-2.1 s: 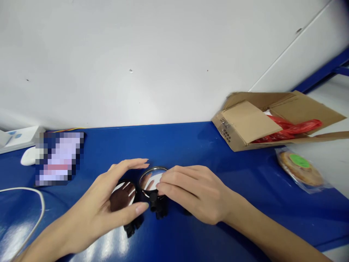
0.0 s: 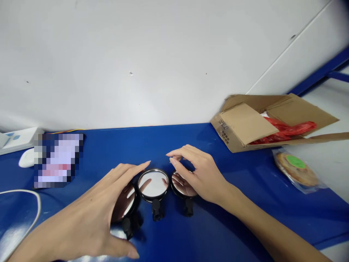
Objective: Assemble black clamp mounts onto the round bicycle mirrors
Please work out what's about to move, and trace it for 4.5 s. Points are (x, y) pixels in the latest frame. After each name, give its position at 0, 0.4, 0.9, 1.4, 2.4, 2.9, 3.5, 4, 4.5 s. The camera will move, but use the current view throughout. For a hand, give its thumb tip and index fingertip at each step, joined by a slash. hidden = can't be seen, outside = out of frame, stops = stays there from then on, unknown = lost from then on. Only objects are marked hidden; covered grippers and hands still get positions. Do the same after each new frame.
round bicycle mirror: (184, 183) (184, 183) (184, 183) (184, 183) (184, 183) (184, 183) (186, 178) (169, 186) (155, 191)
black clamp mount: (189, 207) (189, 207) (189, 207) (189, 207) (189, 207) (189, 207) (186, 204) (173, 224) (160, 222)
left hand: (132, 246)/(147, 164) (124, 202)/(135, 162) (116, 180)/(126, 157) (127, 226)/(134, 158) (134, 178)/(140, 164) (132, 176)/(140, 163) (133, 174)/(141, 162) (128, 195)/(148, 177) (141, 198)/(145, 199)
right hand: (174, 158)/(169, 159) (175, 156)/(169, 156) (178, 153)/(172, 152) (177, 157)/(173, 158) (181, 172)/(179, 157) (186, 227)/(168, 167) (186, 209)/(173, 166) (164, 241)/(166, 168) (156, 228)/(153, 195)

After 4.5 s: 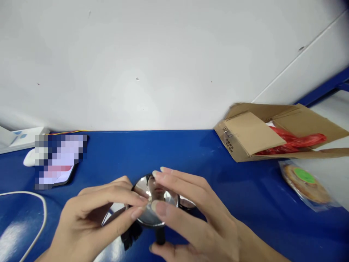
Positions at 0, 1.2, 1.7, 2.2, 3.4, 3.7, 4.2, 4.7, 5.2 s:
round bicycle mirror: (155, 200) (129, 167) (126, 156) (140, 148) (144, 146) (144, 146) (143, 144) (142, 146) (141, 145)
round bicycle mirror: (115, 215) (115, 215) (115, 215) (115, 215) (115, 215) (115, 215) (115, 215) (115, 215) (118, 209)
black clamp mount: (160, 235) (153, 178) (164, 170) (177, 155) (166, 161) (166, 162) (165, 164) (160, 164) (159, 164)
left hand: (141, 207)/(145, 209) (144, 172)/(138, 146) (138, 161)/(137, 142) (149, 150)/(143, 141) (132, 159)/(128, 145) (142, 173)/(149, 152) (140, 168)/(148, 149) (132, 160)/(145, 149) (129, 228)/(144, 172)
right hand: (155, 241)/(154, 206) (147, 182)/(157, 185) (160, 173)/(161, 171) (170, 157)/(170, 156) (167, 163)/(164, 162) (167, 162)/(163, 163) (166, 166)/(163, 165) (162, 165)/(157, 165) (170, 166)/(165, 163)

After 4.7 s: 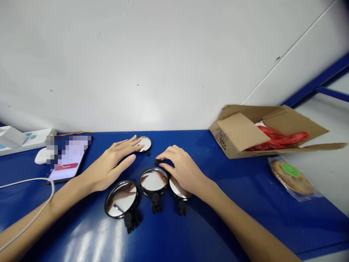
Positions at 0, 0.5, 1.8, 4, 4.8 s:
round bicycle mirror: (121, 199) (121, 198) (149, 185) (121, 229) (126, 197)
black clamp mount: (129, 222) (129, 223) (152, 210) hidden (155, 186)
left hand: (134, 156)/(145, 146) (132, 211)/(145, 166) (125, 199)/(137, 180) (122, 258)/(133, 232) (130, 183)/(130, 190)
right hand: (161, 162)/(156, 162) (167, 162)/(163, 159) (151, 207)/(139, 179) (140, 241)/(150, 224) (155, 175)/(157, 176)

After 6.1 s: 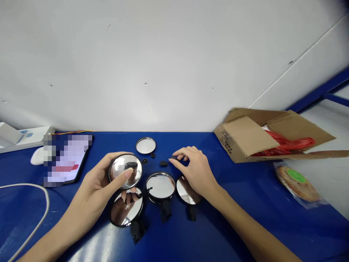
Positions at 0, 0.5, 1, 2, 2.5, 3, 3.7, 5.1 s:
round bicycle mirror: (125, 171) (127, 174) (124, 169) (156, 150) (157, 143) (150, 144) (146, 143) (146, 143)
round bicycle mirror: (189, 190) (189, 190) (189, 190) (189, 190) (189, 190) (189, 190) (189, 190) (173, 172)
left hand: (134, 170)/(130, 157) (138, 168)/(132, 156) (133, 172)/(119, 162) (132, 170)/(131, 160) (131, 171)/(130, 163) (133, 174)/(132, 164) (136, 177)/(134, 167) (128, 183)/(138, 172)
right hand: (171, 158)/(172, 159) (172, 156)/(171, 160) (174, 155)/(168, 147) (171, 157)/(169, 159) (165, 148)/(166, 153) (152, 154)/(158, 156) (158, 152)/(160, 157) (169, 180)/(167, 159)

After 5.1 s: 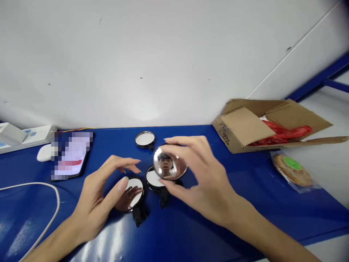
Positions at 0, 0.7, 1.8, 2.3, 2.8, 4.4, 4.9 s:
round bicycle mirror: (170, 162) (129, 171) (127, 190) (120, 177) (120, 165) hidden (124, 163)
black clamp mount: hidden (152, 183) (142, 214) (171, 158) (181, 152) (174, 157) (173, 157)
left hand: (128, 174)/(138, 164) (128, 167)/(121, 172) (139, 191)/(132, 190) (134, 178)/(126, 182) (135, 167)/(127, 166) unknown
right hand: (167, 170)/(163, 151) (136, 185)/(154, 185) (128, 230)/(155, 215) (166, 157)/(162, 160) (174, 149)/(177, 154) (174, 153)/(175, 158) (172, 146)/(168, 147)

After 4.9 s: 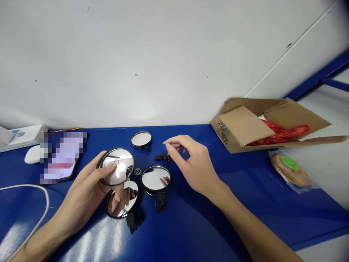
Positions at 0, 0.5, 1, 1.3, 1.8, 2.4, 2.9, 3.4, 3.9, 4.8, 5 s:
round bicycle mirror: (116, 166) (122, 168) (133, 153) (142, 137) (138, 137) (141, 136) stops
round bicycle mirror: (156, 178) (156, 178) (156, 178) (156, 178) (156, 178) (154, 177) (153, 180) (139, 192) (140, 203) (125, 192) (127, 193)
black clamp mount: (161, 201) (161, 201) (161, 201) (161, 201) (161, 201) (162, 199) (164, 196) (161, 200) (164, 210) (187, 164) (190, 158)
left hand: (121, 162)/(121, 173) (127, 168)/(121, 174) (118, 161)/(122, 160) (113, 157)/(117, 154) (111, 158)/(117, 155) (114, 156)/(117, 153) (121, 173)/(119, 150) (125, 204)/(149, 192) (125, 212)/(153, 197) (121, 193)/(142, 181) (124, 195)/(145, 180)
right hand: (168, 147)/(164, 148) (146, 173)/(143, 167) (148, 162)/(151, 162) (149, 146)/(154, 149) (147, 143)/(150, 145) (156, 196)/(153, 184) (166, 188)/(156, 187) (154, 203)/(158, 196) (147, 214)/(153, 213) (179, 152)/(175, 166) (177, 150)/(178, 160)

